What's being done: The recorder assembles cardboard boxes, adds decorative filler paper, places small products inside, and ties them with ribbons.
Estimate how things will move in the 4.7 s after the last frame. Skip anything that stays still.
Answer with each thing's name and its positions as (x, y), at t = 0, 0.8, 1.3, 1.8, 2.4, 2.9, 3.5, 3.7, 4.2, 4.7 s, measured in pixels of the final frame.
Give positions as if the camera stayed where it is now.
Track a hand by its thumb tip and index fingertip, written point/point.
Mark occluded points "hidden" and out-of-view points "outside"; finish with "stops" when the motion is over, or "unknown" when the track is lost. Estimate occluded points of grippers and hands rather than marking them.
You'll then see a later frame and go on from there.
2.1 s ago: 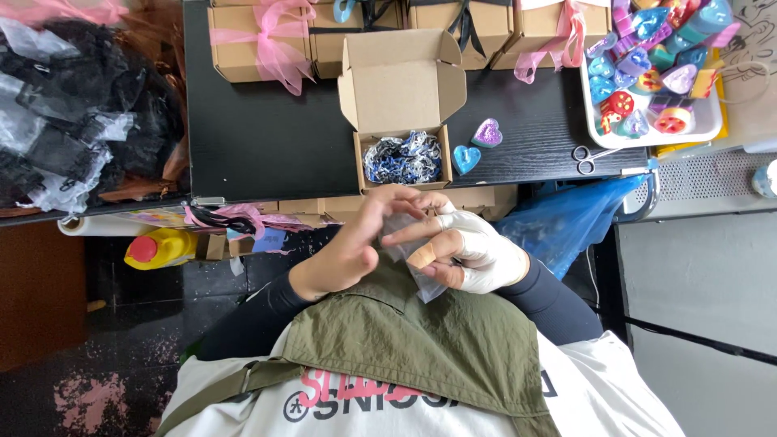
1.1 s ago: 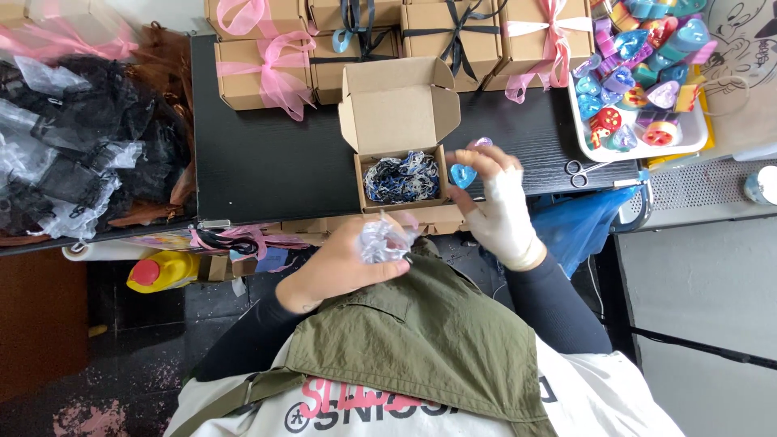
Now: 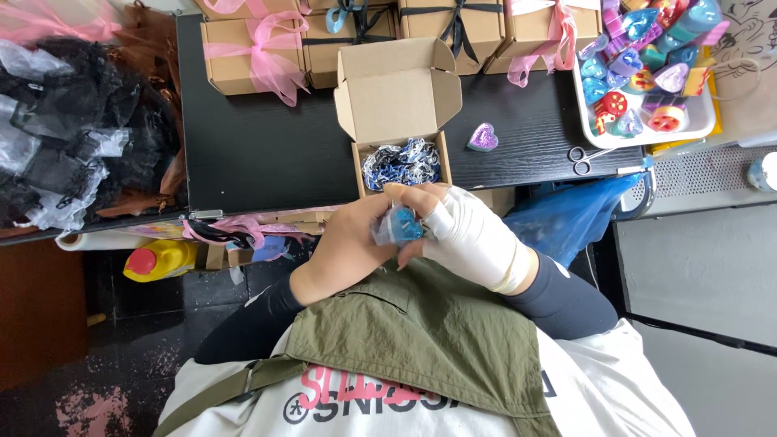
blue heart-shaped soap: (406, 225) (387, 215) (404, 228) (364, 223) (358, 224) (392, 176) (383, 174) (380, 173) (384, 169) (388, 165)
sheer gray drawstring pouch: (393, 226) (386, 215) (408, 240) (376, 224) (370, 220) (395, 167) (368, 162) (372, 168) (369, 154) (382, 158)
sheer gray drawstring pouch: hidden hidden hidden hidden hidden hidden (348, 189) (307, 185) (309, 190) (349, 208)
left hand: (402, 241)/(399, 215) (414, 242)/(403, 212) (405, 244)/(428, 211) (358, 180)/(385, 191) (330, 179)/(351, 182) (373, 171)/(374, 163) (365, 181)/(354, 178) (327, 173)/(320, 169) (322, 179)/(317, 177) (337, 203)/(322, 173)
right hand: (401, 267)/(389, 186) (403, 234)/(405, 224) (433, 205)/(448, 198) (411, 256)/(420, 239) (435, 252)/(432, 186) (405, 151)/(405, 110) (374, 158)/(355, 125) (373, 148)/(358, 113) (375, 195)/(354, 153) (390, 219)/(400, 166)

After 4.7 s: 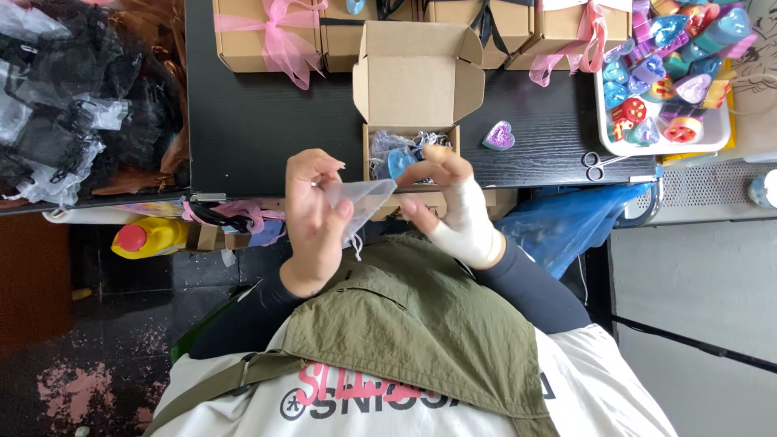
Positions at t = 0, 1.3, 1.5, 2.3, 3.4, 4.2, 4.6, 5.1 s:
purple heart-shaped soap: (499, 136) (499, 136) (499, 136) (499, 136) (434, 228) (410, 230) (388, 238) (395, 228)
sheer gray drawstring pouch: (359, 204) (388, 196) (398, 199) (409, 213) (417, 223) (409, 225) (392, 223) (400, 218)
left hand: (347, 198)/(333, 166) (393, 188)/(367, 196) (408, 199)/(388, 200) (417, 233)/(413, 199) (416, 242)/(417, 215) (424, 254)/(424, 207) (371, 185)/(404, 178) (364, 166)/(389, 152)
right hand: (399, 217)/(416, 165) (414, 205)/(451, 138) (417, 202)/(456, 130) (461, 208)/(505, 169) (427, 257)/(434, 200) (430, 228)/(441, 216) (424, 237)/(439, 207) (419, 261)/(451, 160)

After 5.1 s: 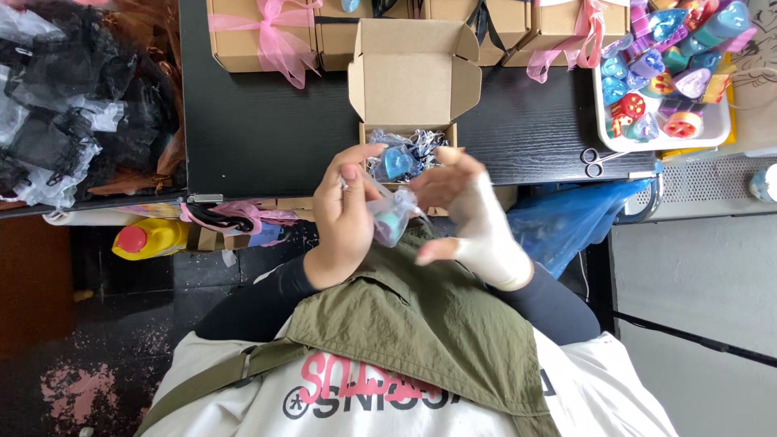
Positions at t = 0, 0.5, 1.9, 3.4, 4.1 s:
small brown cardboard box: (409, 123) (409, 123) (409, 123) (413, 188) (429, 220)
purple heart-shaped soap: (387, 226) (441, 156) (424, 159) hidden hidden
sheer gray drawstring pouch: (392, 216) (435, 147) (424, 157) hidden hidden
left hand: (355, 164)/(380, 150) (389, 171)/(377, 173) (421, 166)/(421, 156) (384, 203)/(377, 147) (407, 236)/(401, 203)
right hand: (412, 259)/(441, 156) (444, 128)/(445, 83) (439, 157)/(444, 148) (441, 243)/(468, 145) (435, 242)/(484, 162)

